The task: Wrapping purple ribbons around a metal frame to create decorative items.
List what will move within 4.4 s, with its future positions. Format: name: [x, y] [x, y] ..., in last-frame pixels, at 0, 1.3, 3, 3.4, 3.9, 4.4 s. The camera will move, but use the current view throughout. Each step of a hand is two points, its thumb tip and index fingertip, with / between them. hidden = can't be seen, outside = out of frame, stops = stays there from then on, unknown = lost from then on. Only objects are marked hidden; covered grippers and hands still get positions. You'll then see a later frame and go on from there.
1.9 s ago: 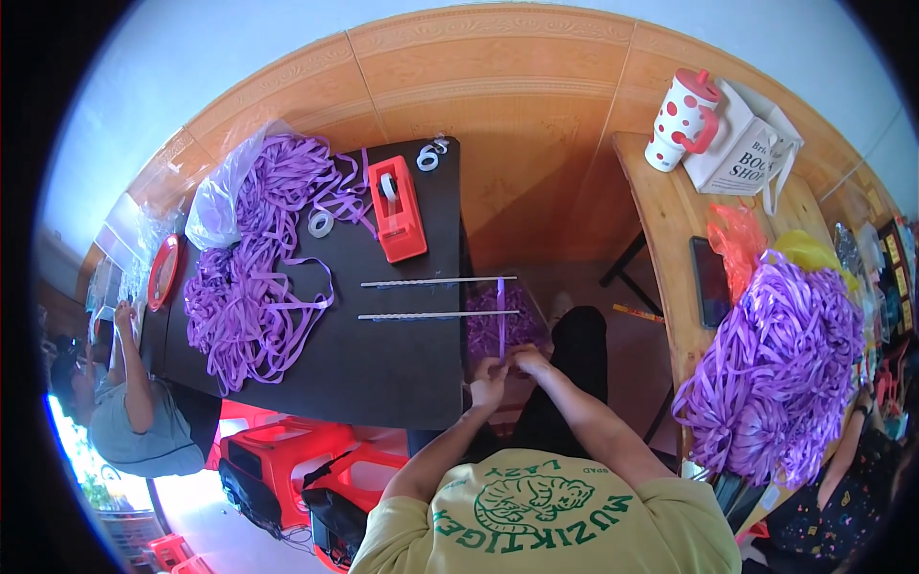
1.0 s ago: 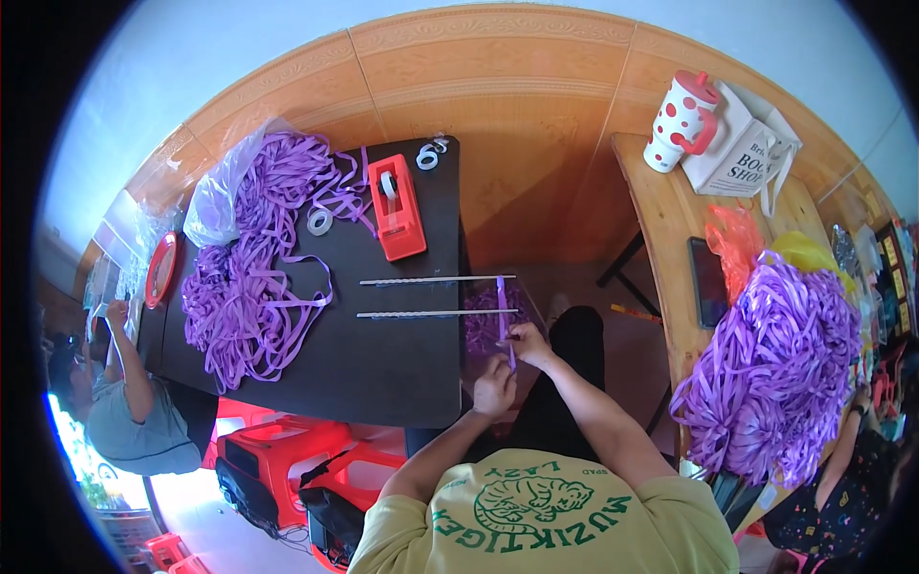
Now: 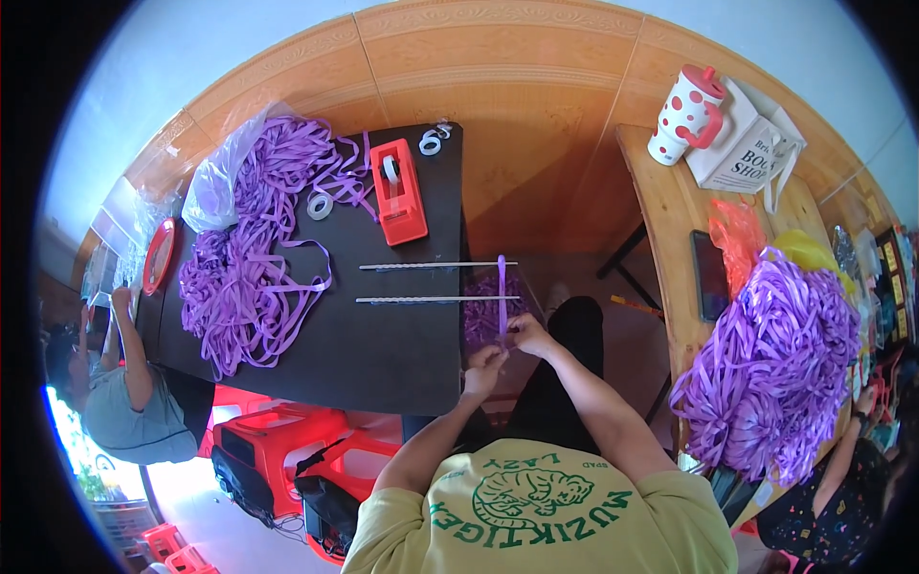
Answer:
purple ribbon strip: [503, 304] [506, 294] [511, 292] [511, 277] [509, 290] [524, 348]
left hand: [506, 353]/[506, 353] [509, 320]/[500, 313] [511, 318]/[508, 315] [514, 293]/[514, 290] [511, 307]/[505, 305] [529, 349]/[530, 342]
right hand: [507, 339]/[502, 337] [508, 365]/[503, 361] [503, 365]/[504, 365] [499, 370]/[500, 369] [500, 373]/[503, 372] [504, 360]/[508, 352]

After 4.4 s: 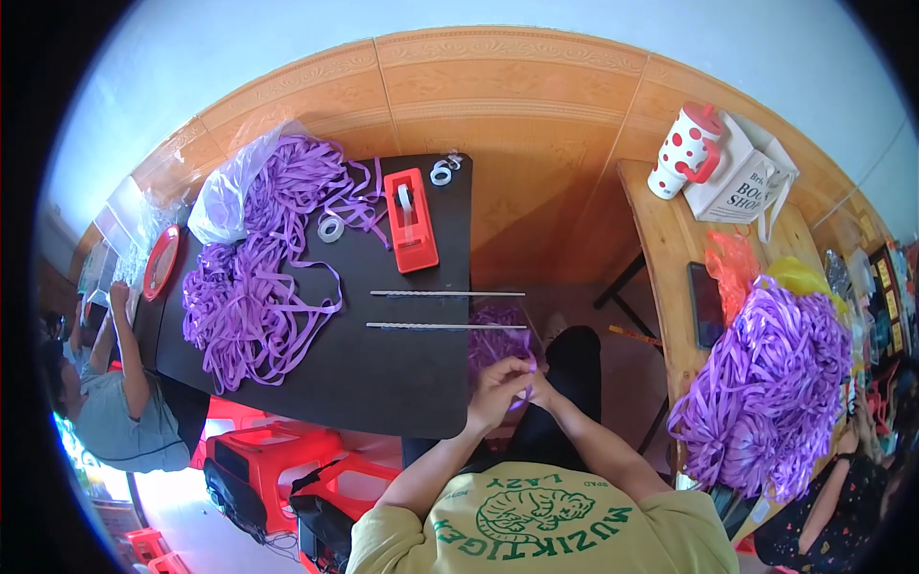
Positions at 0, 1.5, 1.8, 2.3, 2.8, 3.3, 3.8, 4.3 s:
purple ribbon strip: [523, 376] [543, 306] [516, 279] [502, 312] [509, 329] [507, 338] [504, 359] [503, 364]
left hand: [529, 377]/[530, 370] [538, 389]/[537, 369] [534, 368]/[532, 353] [515, 356]/[512, 344] [513, 343]/[515, 338] [509, 345]/[506, 336] [509, 341]/[507, 333] [508, 332]/[508, 324]
right hand: [503, 388]/[506, 380] [540, 225]/[544, 232] [492, 196]/[500, 202] [489, 257]/[491, 254] [494, 403]/[497, 409] [489, 416]/[493, 418] [493, 426]/[499, 428] [494, 440]/[499, 439]

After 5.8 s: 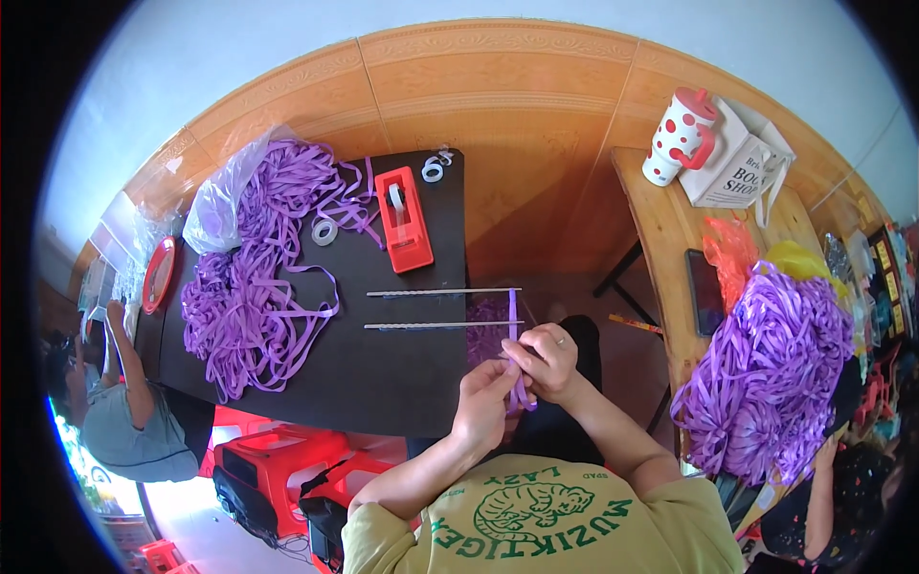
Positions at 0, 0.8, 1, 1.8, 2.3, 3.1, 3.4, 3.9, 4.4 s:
purple ribbon strip: [514, 344] [502, 266] [507, 264] [506, 276] [505, 252] [513, 239] [511, 239] [514, 240] [517, 233]
left hand: [512, 365]/[520, 368] [542, 387]/[549, 388] [518, 343]/[526, 342] [559, 414]/[563, 404] [509, 244]/[508, 254] [515, 210]/[511, 210] [509, 180]/[507, 178] [502, 161]/[501, 167] [500, 147]/[512, 151]
right hand: [515, 369]/[511, 343] [502, 261]/[500, 268] [503, 244]/[501, 253] [500, 230]/[500, 241] [494, 204]/[494, 218] [503, 158]/[506, 155] [504, 157]/[507, 152] [513, 174]/[510, 169] [520, 133]/[504, 125]

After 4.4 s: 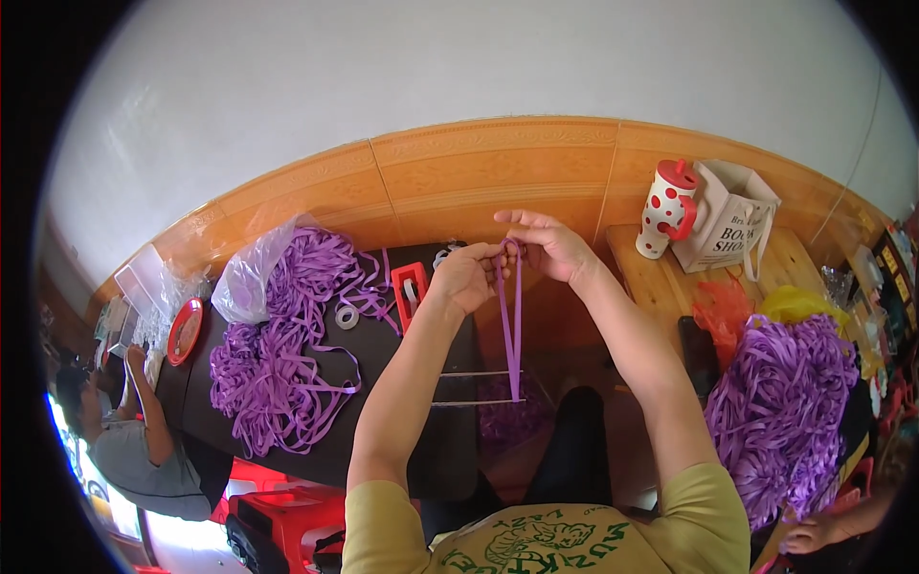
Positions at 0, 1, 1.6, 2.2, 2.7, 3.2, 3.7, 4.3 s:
purple ribbon strip: [515, 321] [511, 328] [527, 348] [523, 418] [522, 414] [535, 404] [533, 421] [509, 414]
left hand: [497, 245]/[508, 247] [504, 285]/[516, 288] [518, 328]/[527, 317] [542, 474]/[540, 474] [531, 464]/[529, 463] [535, 434]/[521, 404] [530, 420]/[538, 411] [469, 425]/[478, 404]
right hand: [513, 231]/[499, 224] [510, 234]/[505, 225] [544, 279]/[533, 263] [526, 374]/[514, 362] [525, 374]/[511, 365] [548, 393]/[538, 382] [545, 395]/[537, 382] [540, 401]/[536, 403]

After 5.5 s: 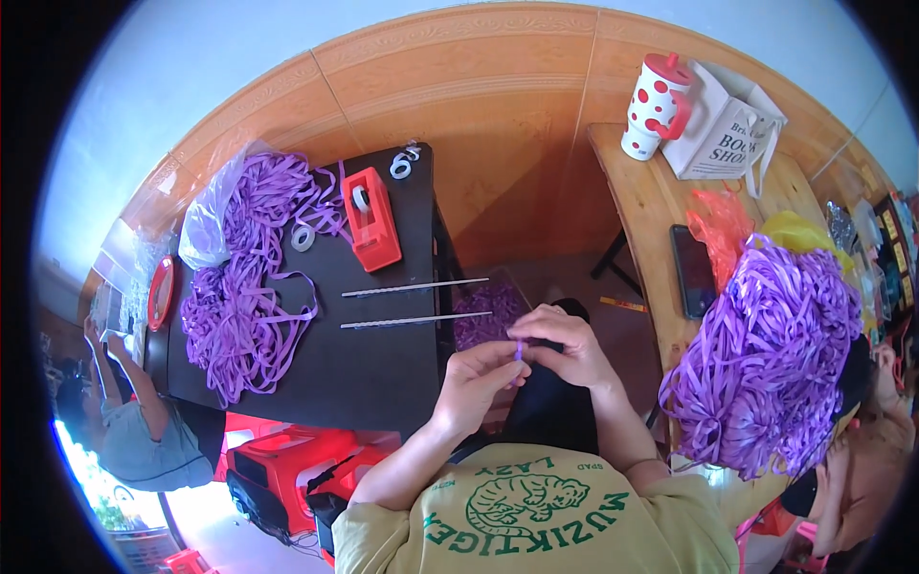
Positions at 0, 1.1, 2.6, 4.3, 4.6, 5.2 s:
purple ribbon strip: [520, 352] [514, 323] [480, 289] [486, 319] [486, 311] [484, 304]
left hand: [517, 366]/[525, 348] [516, 344]/[521, 334] [486, 337]/[485, 319] [498, 386]/[492, 370] [488, 332]/[475, 309] [487, 313]/[491, 311]
right hand: [528, 357]/[519, 330] [523, 300]/[515, 292] [476, 255]/[473, 248] [492, 352]/[486, 355] [494, 354]/[490, 359] [491, 395]/[485, 399]

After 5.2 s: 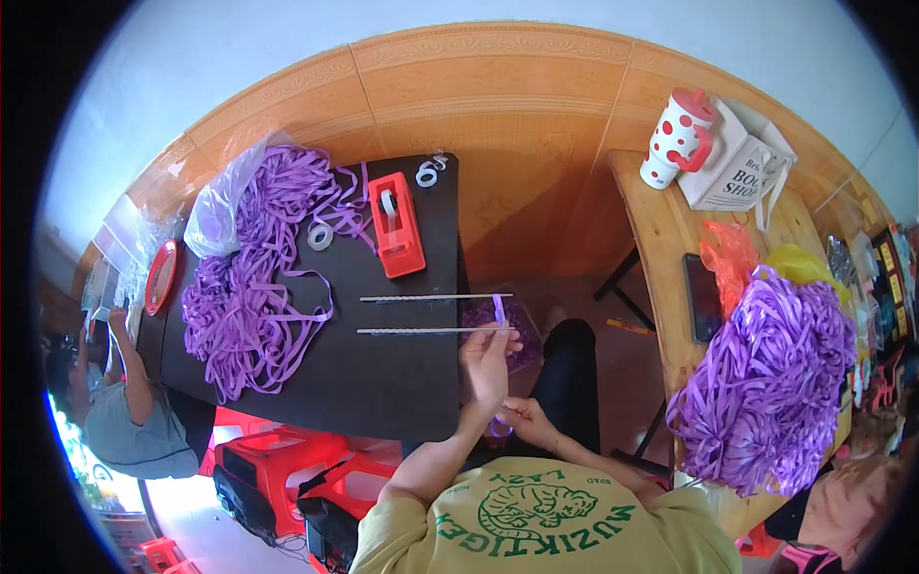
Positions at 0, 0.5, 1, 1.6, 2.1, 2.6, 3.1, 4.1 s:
purple ribbon strip: [500, 319] [498, 316] [499, 314] [500, 312] [501, 312] [503, 318] [503, 321] [470, 258]
left hand: [504, 327]/[508, 325] [500, 327]/[505, 330] [499, 334]/[507, 330] [498, 339]/[507, 333] [495, 347]/[489, 336] [506, 341]/[512, 341] [504, 343]/[511, 343] [509, 318]/[525, 309]
right hand: [499, 408]/[493, 412] [524, 376]/[521, 354] [506, 331]/[500, 317] [498, 329]/[490, 322] [501, 333]/[494, 332] [506, 364]/[505, 368] [533, 363]/[529, 360] [502, 290]/[496, 288]

